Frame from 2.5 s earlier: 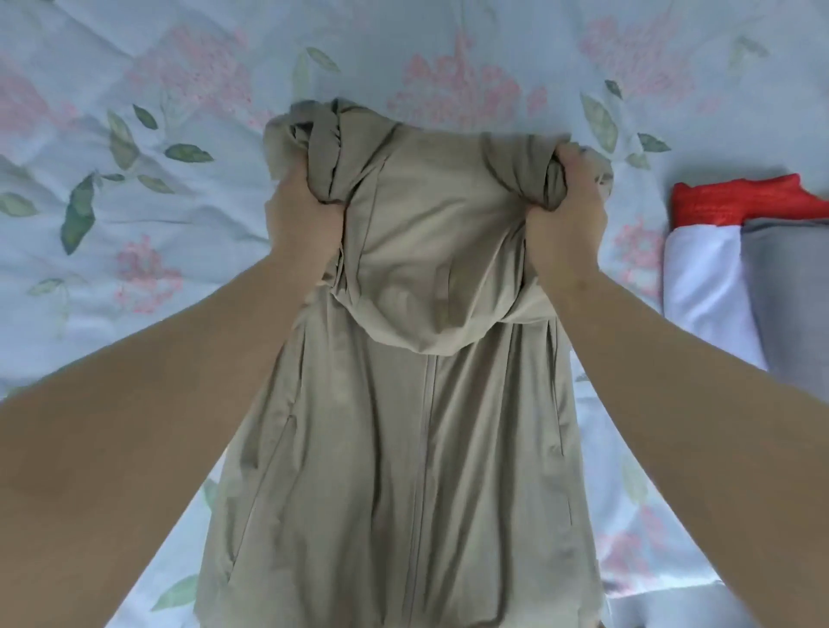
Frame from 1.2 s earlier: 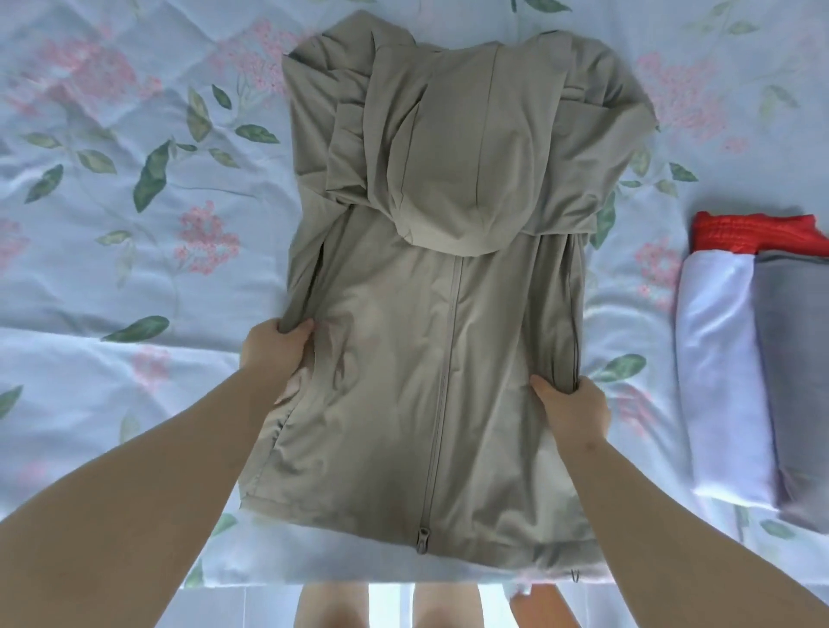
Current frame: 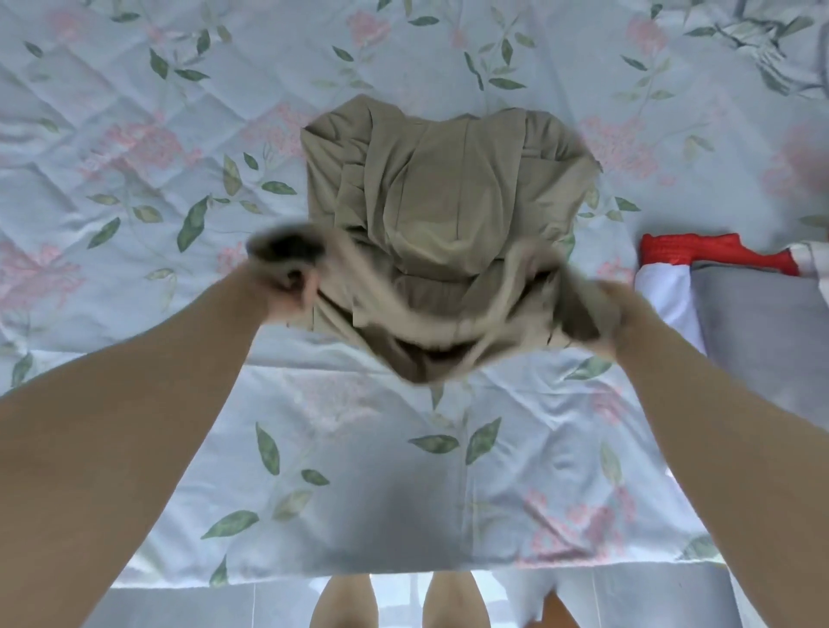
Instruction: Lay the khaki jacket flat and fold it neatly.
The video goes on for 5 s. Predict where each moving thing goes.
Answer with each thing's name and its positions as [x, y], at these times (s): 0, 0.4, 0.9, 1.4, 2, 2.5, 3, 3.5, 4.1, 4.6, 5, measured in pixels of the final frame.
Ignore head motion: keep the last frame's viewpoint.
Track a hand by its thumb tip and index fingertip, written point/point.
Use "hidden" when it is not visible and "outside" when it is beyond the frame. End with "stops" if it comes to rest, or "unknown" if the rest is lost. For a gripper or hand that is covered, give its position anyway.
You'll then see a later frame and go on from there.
khaki hooded jacket: [440, 253] [438, 182] [438, 181] [430, 274] [422, 272] [436, 278] [455, 298] [448, 296] [433, 148] [387, 371] [446, 355]
left hand: [299, 255]/[310, 253] [375, 254]/[365, 228] [356, 266]/[371, 249] [381, 327]/[370, 330] [322, 222]/[307, 194] [396, 255]/[383, 224] [444, 278]/[439, 215] [440, 265]/[443, 255] [336, 173]/[354, 186] [343, 343]/[291, 330] [402, 308]/[395, 307]
right hand: [563, 285]/[551, 286] [498, 249]/[512, 232] [509, 275]/[500, 249] [481, 340]/[478, 339] [504, 213]/[520, 191] [547, 303]/[555, 305] [455, 403]/[447, 433] [470, 370]/[475, 377] [619, 257]/[599, 243] [476, 381]/[520, 397] [518, 375]/[526, 376]

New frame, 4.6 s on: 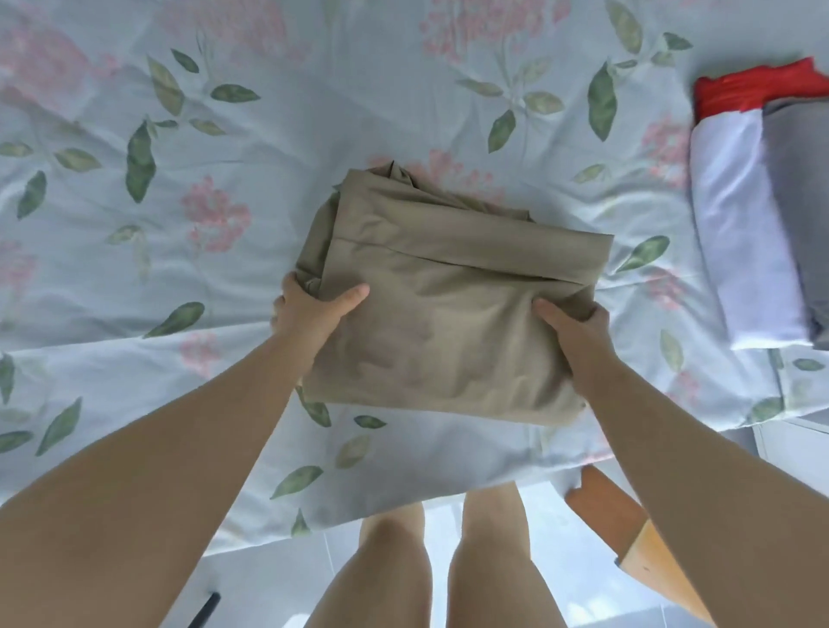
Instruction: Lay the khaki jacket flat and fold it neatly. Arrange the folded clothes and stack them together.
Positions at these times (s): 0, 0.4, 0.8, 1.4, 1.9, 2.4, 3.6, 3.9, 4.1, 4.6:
khaki hooded jacket: [447, 304] [538, 274] outside outside outside outside stops
left hand: [371, 279]/[302, 275] [439, 224]/[427, 224] outside outside [826, 218]/[816, 171] outside outside outside outside outside/[818, 106]
right hand: [529, 294]/[570, 301] [582, 279]/[590, 278] outside outside [817, 254]/outside outside outside outside outside outside

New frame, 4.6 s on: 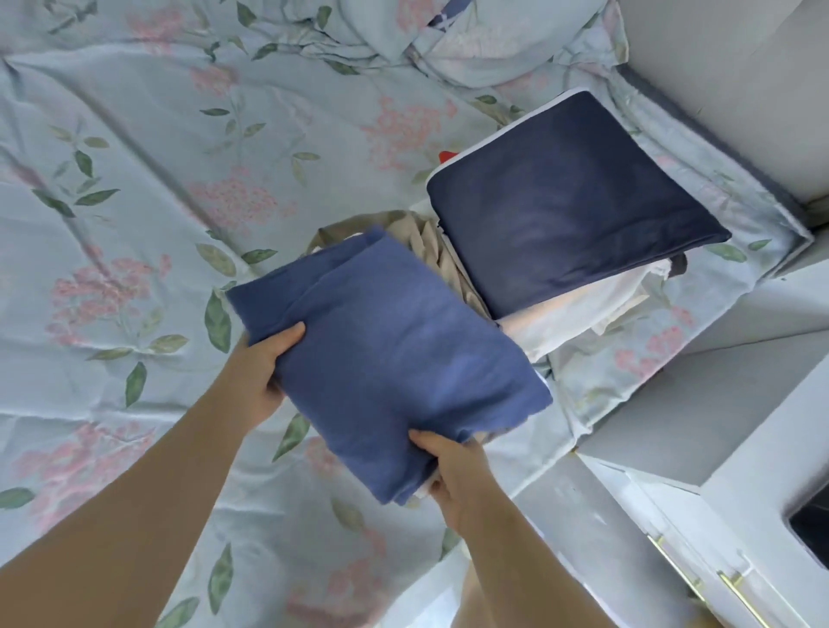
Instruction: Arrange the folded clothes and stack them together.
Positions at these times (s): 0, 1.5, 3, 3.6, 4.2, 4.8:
khaki hooded jacket: [402, 240] [387, 238] outside hidden hidden outside
folded blue garment: [389, 360] [390, 358] outside hidden hidden hidden
left hand: [304, 323]/[303, 304] [360, 298]/[338, 279] unknown
right hand: [405, 435]/[408, 423] [442, 377]/[445, 377] outside unknown

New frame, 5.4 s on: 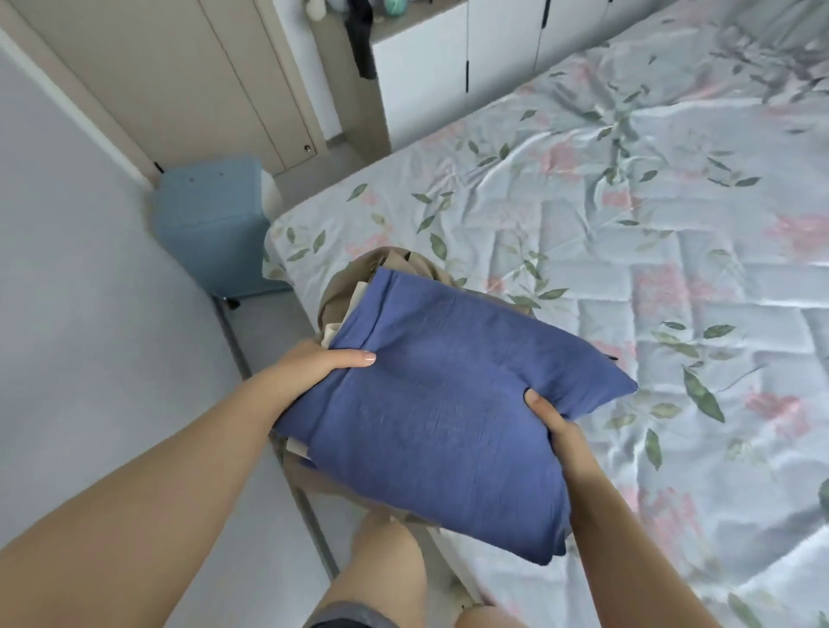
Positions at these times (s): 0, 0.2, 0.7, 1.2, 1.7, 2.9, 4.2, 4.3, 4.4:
khaki hooded jacket: [376, 272] [423, 244] [474, 314] [461, 299] [461, 299] hidden hidden hidden hidden
folded blue garment: [447, 408] [438, 337] [443, 351] [441, 354] [441, 354] hidden hidden hidden hidden
folded gray garment and red-waisted white shorts: hidden hidden [536, 354] [534, 379] [534, 379] hidden hidden hidden hidden
left hand: [377, 353]/[359, 356] [399, 282]/[385, 282] [420, 348]/[419, 313] [528, 507]/[540, 462] outside outside outside outside outside
right hand: [522, 394]/[510, 391] [495, 335]/[500, 340] [457, 393]/[489, 408] [583, 566]/[619, 545] outside outside outside outside outside

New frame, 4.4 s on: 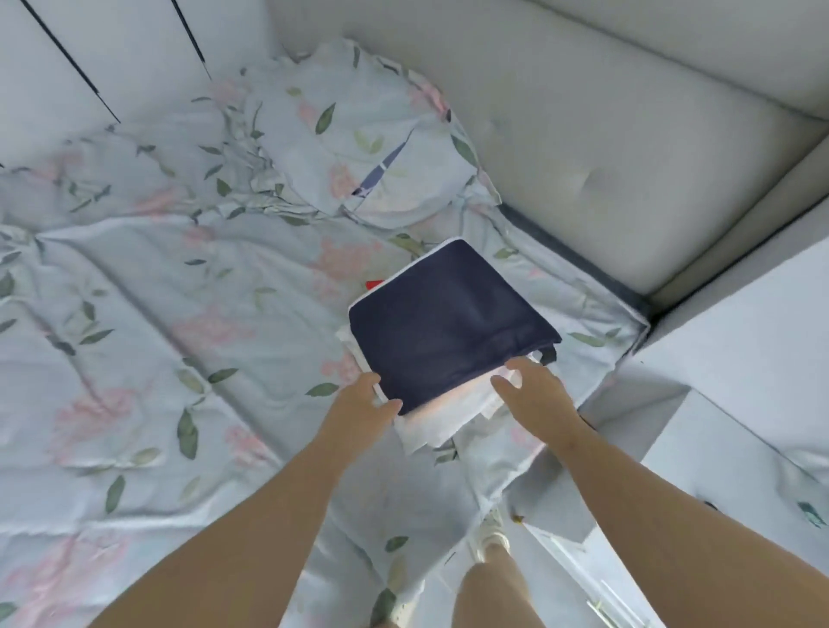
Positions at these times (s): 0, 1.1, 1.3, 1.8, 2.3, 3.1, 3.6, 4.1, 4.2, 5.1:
navy-topped stack of folded clothes: [447, 330] [435, 333] [435, 334] [440, 344] [422, 427] [382, 414] [385, 418] [383, 415] [381, 416] [394, 433]
folded red garment: [373, 285] [373, 285] [373, 285] [373, 285] [373, 285] [373, 285] [427, 281] [354, 184] [352, 225] [388, 414]
left hand: [395, 399]/[379, 378] [412, 339]/[405, 360] [403, 352]/[401, 358] [404, 358]/[408, 375] [370, 448]/[379, 462] [328, 439]/[327, 445] [327, 444]/[319, 451] [325, 442]/[321, 451] [319, 446]/[323, 453] [339, 432]/[317, 446]
right hand: [494, 376]/[502, 364] [478, 316]/[476, 308] [479, 314]/[476, 303] [479, 318]/[473, 317] [451, 382]/[449, 374] [428, 338]/[431, 355] [424, 278]/[425, 287] [355, 191]/[349, 201] [354, 244]/[349, 248] [407, 386]/[420, 382]

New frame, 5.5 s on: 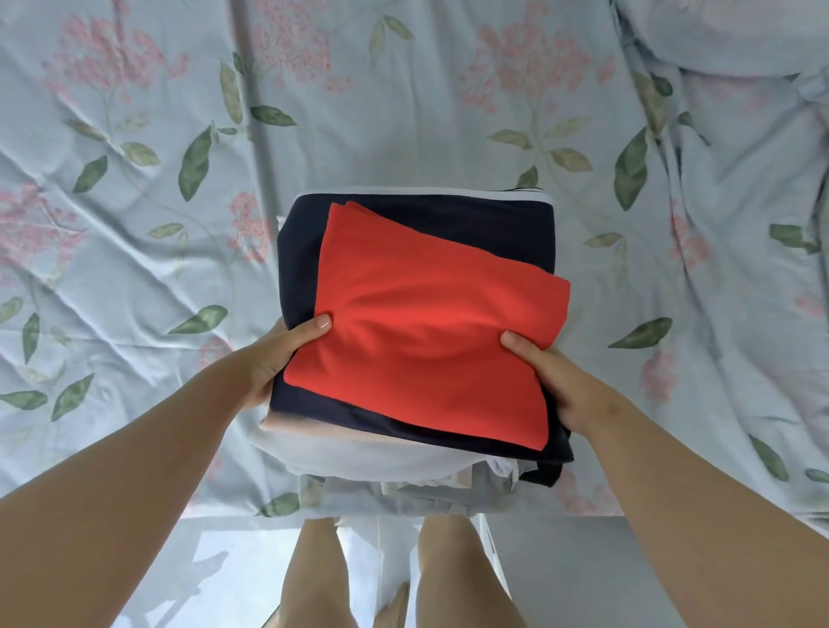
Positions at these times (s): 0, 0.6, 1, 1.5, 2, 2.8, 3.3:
navy-topped stack of folded clothes: [417, 356] [289, 440] outside outside outside outside outside
folded red garment: [427, 326] outside hidden hidden hidden hidden outside
left hand: [337, 322]/[341, 307] [147, 405]/[229, 366] outside unknown
right hand: [499, 342]/[490, 318] [371, 433]/[400, 386] outside/[79, 426] outside outside outside outside

